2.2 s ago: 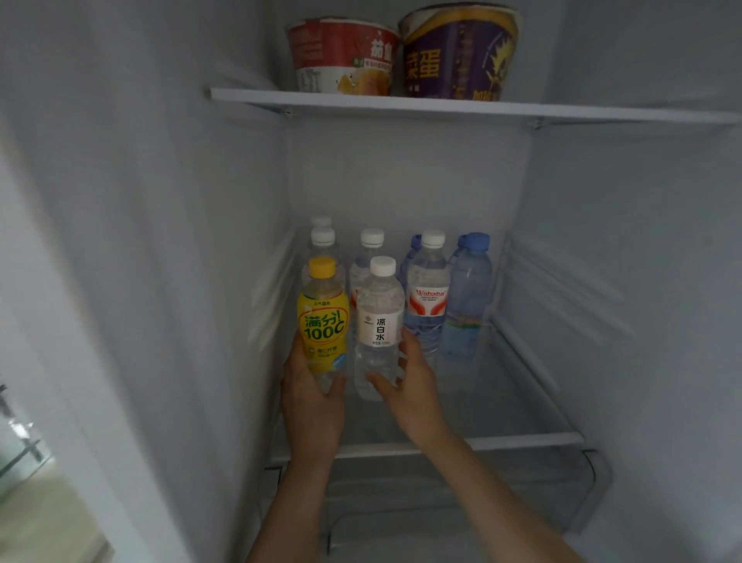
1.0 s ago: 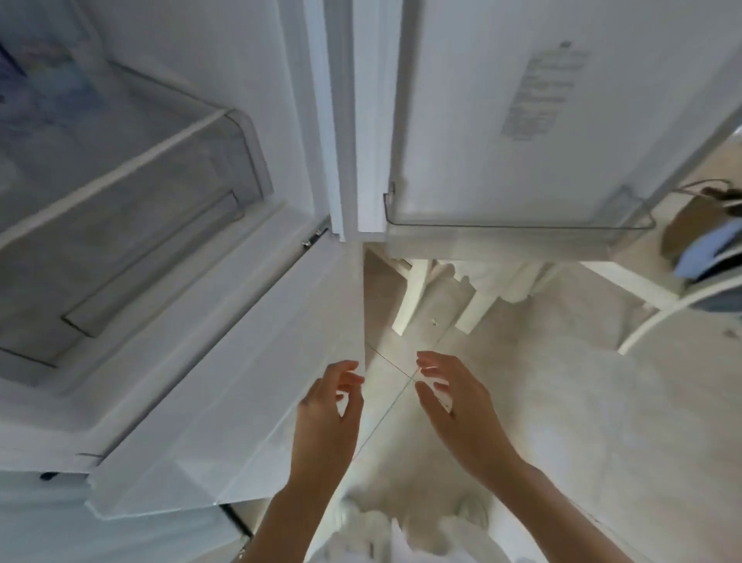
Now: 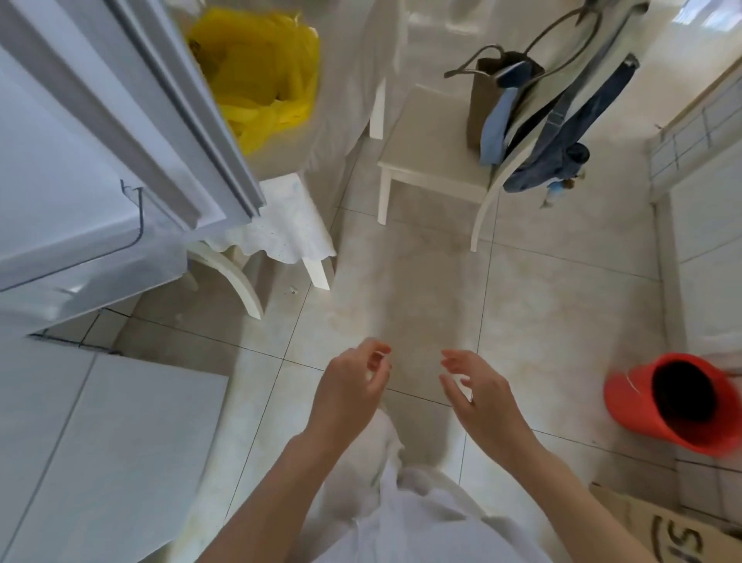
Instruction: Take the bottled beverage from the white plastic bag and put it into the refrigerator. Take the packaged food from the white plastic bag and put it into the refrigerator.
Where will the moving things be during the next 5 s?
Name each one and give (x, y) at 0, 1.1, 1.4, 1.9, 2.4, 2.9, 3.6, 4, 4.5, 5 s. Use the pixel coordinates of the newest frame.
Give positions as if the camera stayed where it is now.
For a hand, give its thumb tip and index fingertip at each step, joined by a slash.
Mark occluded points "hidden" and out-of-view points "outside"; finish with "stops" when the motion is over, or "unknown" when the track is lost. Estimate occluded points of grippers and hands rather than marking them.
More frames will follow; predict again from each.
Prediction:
white plastic bag: hidden (117, 33) (117, 33) (117, 33) (117, 33) (117, 33) (127, 23) stops
left hand: (386, 361)/(391, 355) (357, 102)/(359, 101) (356, 77)/(357, 75) (261, 36)/(262, 36) outside outside outside (82, 17)/outside outside outside
right hand: (442, 377)/(441, 356) (413, 93)/(406, 90) (393, 49)/(382, 48) (306, 6)/(297, 1) outside outside outside outside (179, 5)/outside (156, 0)/outside

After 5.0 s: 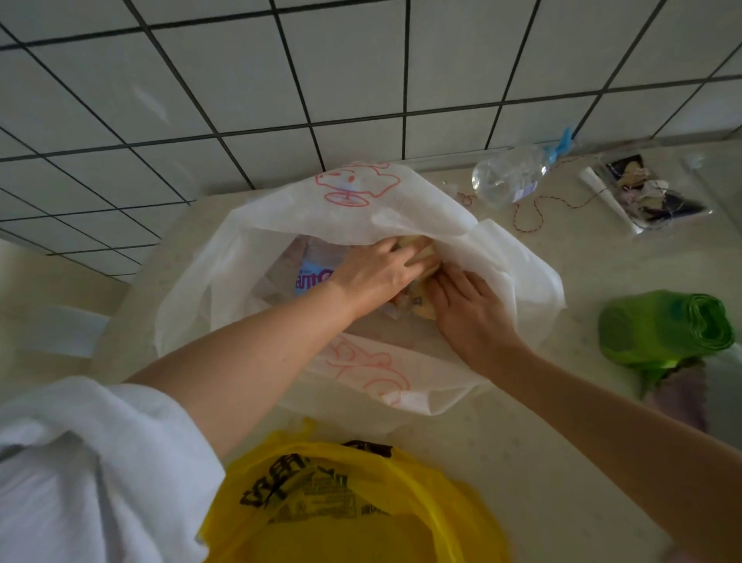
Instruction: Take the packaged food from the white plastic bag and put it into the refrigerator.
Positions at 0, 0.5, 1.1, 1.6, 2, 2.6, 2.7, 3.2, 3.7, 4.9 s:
wrapped round yellow cake: (412, 253) (375, 292) (209, 531) outside outside hidden hidden hidden hidden hidden
wrapped round yellow cake: (422, 302) (414, 344) (476, 483) outside hidden hidden hidden hidden hidden hidden
left hand: (397, 269)/(433, 256) (342, 320)/(390, 291) outside outside unknown
right hand: (445, 310)/(441, 281) (446, 339)/(418, 315) (493, 471)/(495, 417) outside unknown

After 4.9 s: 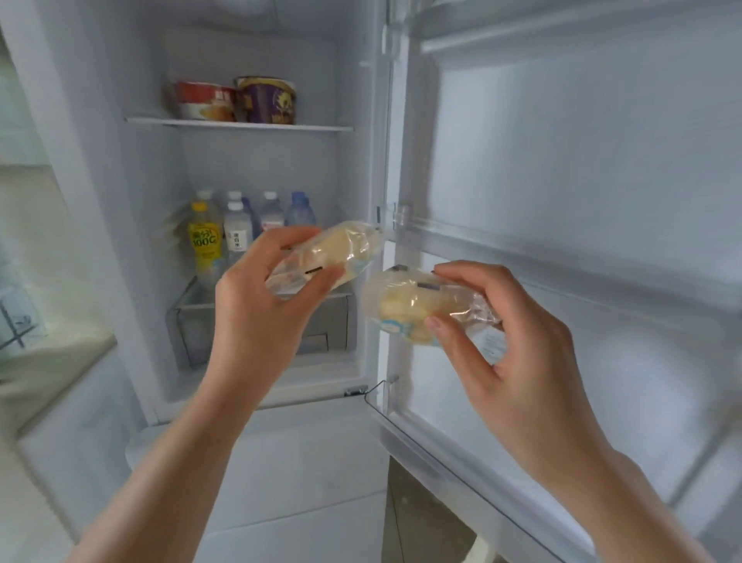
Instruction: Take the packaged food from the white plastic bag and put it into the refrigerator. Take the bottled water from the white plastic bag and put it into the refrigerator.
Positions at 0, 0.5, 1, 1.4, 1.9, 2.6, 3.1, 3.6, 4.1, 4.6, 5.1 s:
wrapped round yellow cake: (330, 255) (379, 145) (434, 182) (440, 202) (437, 207) (435, 213) (435, 213) hidden hidden hidden hidden
wrapped round yellow cake: (423, 306) (474, 143) (510, 195) (503, 212) (497, 227) (490, 235) (490, 235) hidden hidden hidden hidden
left hand: (337, 267)/(321, 234) (375, 147)/(367, 113) (445, 144)/(421, 103) (439, 162)/(433, 157) (420, 165)/(432, 144) (395, 294)/(414, 276) outside outside outside outside (725, 470)/(723, 465)
right hand: (435, 316)/(437, 276) (478, 139)/(496, 91) (522, 160)/(555, 128) (510, 170)/(533, 157) (520, 185)/(508, 190) (455, 293)/(465, 258) outside outside outside outside outside

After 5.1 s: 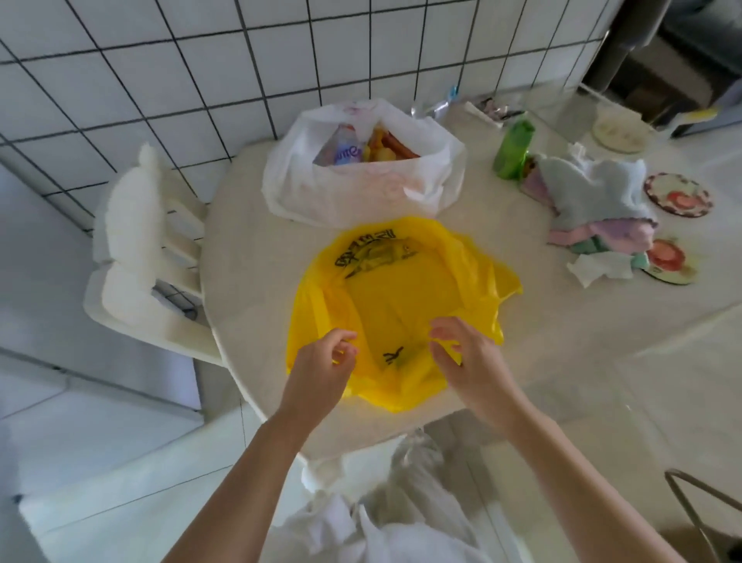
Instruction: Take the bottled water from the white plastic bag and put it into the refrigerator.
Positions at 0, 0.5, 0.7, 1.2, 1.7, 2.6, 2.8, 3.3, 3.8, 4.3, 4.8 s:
Ganten water bottle with purple cap: (347, 149) (347, 149) (347, 149) (347, 149) (347, 149) (347, 149) (351, 149) (377, 127) (370, 140) (376, 123) (396, 88)
Wahaha water bottle with red and white label: hidden hidden hidden hidden hidden hidden hidden (350, 164) (345, 178) (349, 153) (348, 145)
left hand: (350, 346)/(359, 337) (386, 211)/(388, 204) (376, 173)/(379, 168) (375, 170)/(372, 184) (350, 173)/(349, 167) (323, 176)/(328, 177) (321, 175)/(327, 175) (349, 174)/(354, 167) (374, 183)/(329, 171) (378, 163)/(324, 147) (378, 156)/(320, 128)
right hand: (429, 346)/(426, 326) (450, 198)/(444, 187) (435, 159)/(429, 150) (396, 168)/(390, 154) (386, 155)/(377, 147) (348, 131)/(339, 119) (358, 125)/(350, 122) (384, 121)/(373, 111) (366, 160)/(363, 127) (375, 138)/(372, 112) (397, 112)/(383, 86)

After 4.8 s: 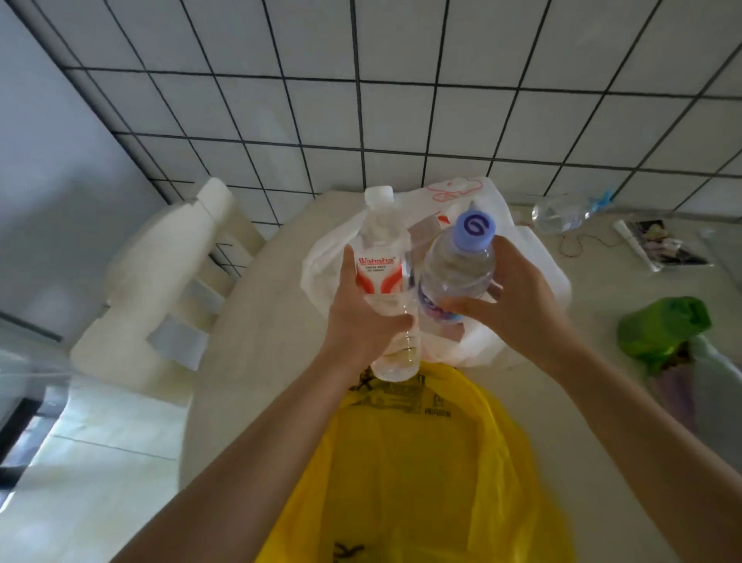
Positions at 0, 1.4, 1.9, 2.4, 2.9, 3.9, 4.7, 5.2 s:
Ganten water bottle with purple cap: (457, 269) hidden outside outside outside outside outside outside
Wahaha water bottle with red and white label: (386, 284) hidden hidden hidden outside outside outside outside

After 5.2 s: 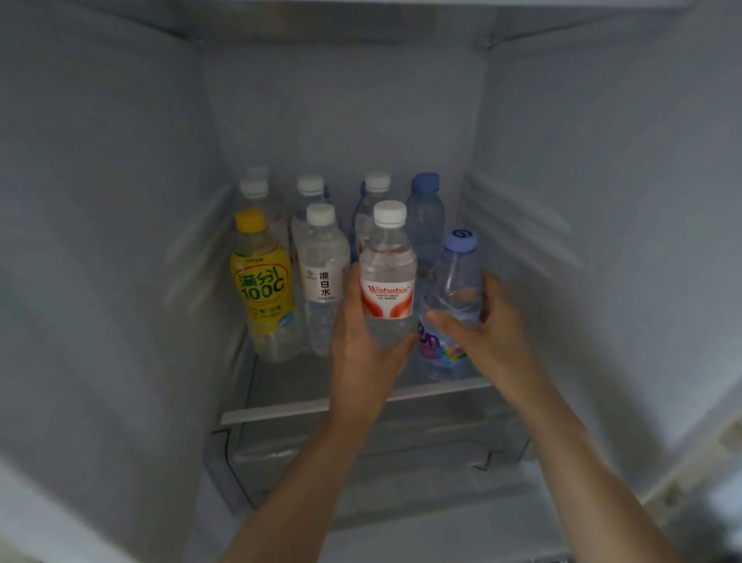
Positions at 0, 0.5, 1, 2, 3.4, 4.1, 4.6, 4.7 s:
Ganten water bottle with purple cap: (450, 306) (450, 300) (434, 276) (432, 296) hidden hidden hidden hidden
Wahaha water bottle with red and white label: (388, 290) (391, 287) (390, 269) (380, 287) hidden hidden hidden hidden
left hand: (419, 331)/(352, 264) (404, 355)/(358, 287) (403, 333)/(358, 276) (383, 425)/(383, 392) unknown
right hand: (426, 314)/(457, 274) (429, 341)/(466, 318) (425, 315)/(436, 285) (460, 423)/(465, 389) unknown

